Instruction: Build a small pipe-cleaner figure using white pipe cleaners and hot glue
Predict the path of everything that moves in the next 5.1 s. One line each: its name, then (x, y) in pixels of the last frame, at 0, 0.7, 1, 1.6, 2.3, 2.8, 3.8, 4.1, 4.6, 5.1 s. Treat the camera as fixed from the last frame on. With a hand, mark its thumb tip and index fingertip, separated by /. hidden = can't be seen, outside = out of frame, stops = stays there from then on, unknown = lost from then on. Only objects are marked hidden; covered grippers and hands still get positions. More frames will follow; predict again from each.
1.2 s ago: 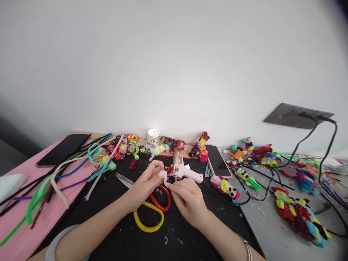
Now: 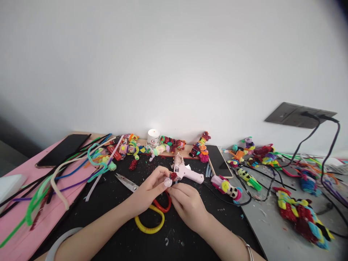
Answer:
red and white pipe-cleaner figure: (170, 180) (166, 173) (167, 177) (167, 178) (169, 180) (167, 177) (168, 180) stops
left hand: (170, 180)/(170, 180) (166, 175)/(162, 171) (165, 182)/(167, 175) (168, 178)/(171, 175) (168, 180)/(170, 174) (168, 177)/(167, 175) (169, 182)/(168, 177) (170, 189)/(166, 178) (169, 190)/(169, 186) (170, 188)/(170, 184)
right hand: (172, 194)/(163, 191) (182, 180)/(176, 177) (182, 177)/(181, 174) (178, 179)/(180, 183) (179, 179)/(181, 184) (175, 183)/(177, 188) (178, 188)/(177, 194) stops

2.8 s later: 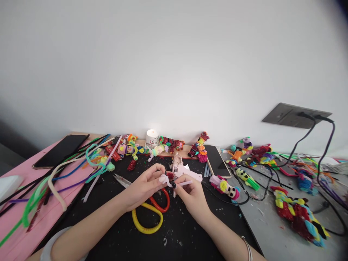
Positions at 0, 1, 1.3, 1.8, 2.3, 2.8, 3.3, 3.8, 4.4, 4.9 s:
pale pink hot glue gun: (180, 168) (180, 168) (180, 168) (180, 168) (180, 168) (180, 168) (180, 168) (180, 170) (188, 164) (189, 172)
red and white pipe-cleaner figure: (166, 178) (167, 180) (167, 182) (168, 183) (168, 182) (169, 186) (171, 190) (164, 174) (157, 165) (156, 163)
left hand: (167, 177)/(165, 175) (167, 182)/(166, 177) (168, 189)/(165, 178) (168, 190)/(168, 186) (168, 188)/(168, 185) (169, 192)/(169, 190) (169, 198)/(175, 200) (163, 175)/(161, 171) (154, 164)/(154, 161) (153, 161)/(154, 157)
right hand: (173, 183)/(175, 189) (177, 188)/(175, 194) (177, 187)/(176, 193) (178, 186)/(177, 190) (176, 186)/(175, 192) (178, 184)/(178, 194) (177, 182)/(179, 195) (188, 177)/(185, 165) (187, 173)/(185, 166) (182, 179)/(180, 175)

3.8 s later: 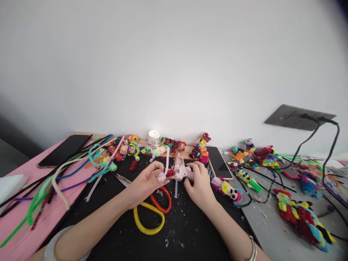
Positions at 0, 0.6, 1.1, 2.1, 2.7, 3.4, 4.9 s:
pale pink hot glue gun: (182, 170) (190, 165) (191, 173) (185, 176) (184, 176) (183, 176) (180, 172)
red and white pipe-cleaner figure: (165, 175) (159, 166) (157, 164) (159, 167) (159, 166) (158, 166) (154, 160)
left hand: (165, 175)/(163, 172) (156, 165)/(156, 161) (154, 161)/(155, 158) (158, 167)/(157, 163) (158, 165)/(156, 161) (157, 164)/(157, 160) (153, 160)/(150, 158)
right hand: (189, 178)/(187, 166) (188, 174)/(186, 166) (183, 180)/(181, 176) (178, 184)/(174, 172) (179, 184)/(173, 173) (178, 186)/(172, 174) (186, 180)/(184, 168)

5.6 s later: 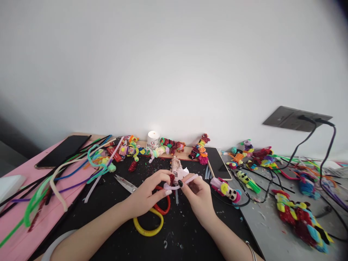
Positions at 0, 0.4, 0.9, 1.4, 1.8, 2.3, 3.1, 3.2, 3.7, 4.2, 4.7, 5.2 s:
red and white pipe-cleaner figure: (169, 185) (166, 177) (164, 174) (168, 181) (173, 186) (166, 178) (164, 182) (164, 181) (163, 182) (163, 174) (166, 177) (164, 175)
left hand: (169, 190)/(171, 189) (164, 176)/(163, 175) (162, 174)/(161, 170) (167, 180)/(166, 178) (173, 188)/(171, 182) (166, 178)/(167, 164) (166, 183)/(172, 176) (165, 181)/(173, 176) (163, 182)/(172, 178) (162, 174)/(162, 169) (166, 177)/(165, 172) (164, 175)/(164, 172)
right hand: (181, 182)/(180, 186) (180, 184)/(179, 189) (176, 188)/(172, 192) (171, 196)/(165, 199) (171, 198)/(168, 206) (172, 195)/(163, 190) (178, 184)/(174, 184) (179, 183)/(176, 183) (179, 180)/(178, 182) (174, 190)/(170, 192) (169, 197)/(165, 201) (174, 193)/(168, 194)

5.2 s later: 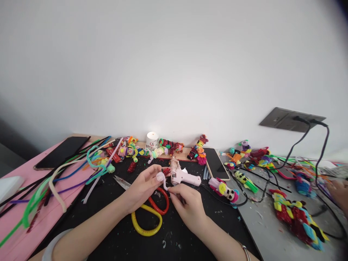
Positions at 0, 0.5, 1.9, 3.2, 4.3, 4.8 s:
red and white pipe-cleaner figure: (163, 175) (164, 175) (167, 184) (168, 180) (168, 192) (167, 184)
left hand: (163, 175)/(163, 172) (164, 177)/(165, 170) (169, 187)/(171, 171) (168, 179)/(171, 168) (171, 197)/(174, 175) (168, 193)/(166, 180)
right hand: (172, 193)/(167, 194) (174, 192)/(169, 193) (171, 197)/(167, 200) (174, 192)/(172, 185) (174, 192)/(168, 187) (177, 187)/(173, 188)

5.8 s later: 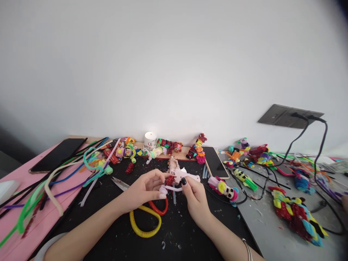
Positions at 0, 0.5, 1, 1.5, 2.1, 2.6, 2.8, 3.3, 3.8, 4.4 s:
red and white pipe-cleaner figure: (166, 186) (164, 183) (165, 182) (164, 180) (162, 177) (163, 178) (160, 175) (160, 175) (161, 178) (165, 183)
left hand: (166, 197)/(161, 185) (165, 189)/(160, 180) (166, 184)/(162, 180) (164, 181)/(161, 177) (162, 176)/(159, 173) (162, 178)/(160, 175) (160, 173)/(158, 171) (160, 174)/(158, 170) (161, 177)/(160, 174) (162, 181)/(161, 179)
right hand: (183, 179)/(189, 195) (174, 189)/(180, 201) (170, 197)/(167, 203) (168, 199)/(167, 206) (175, 194)/(174, 206) (176, 190)/(171, 198) (176, 188)/(171, 195) (174, 188)/(169, 193) (173, 189)/(169, 193) (174, 191)/(172, 178)

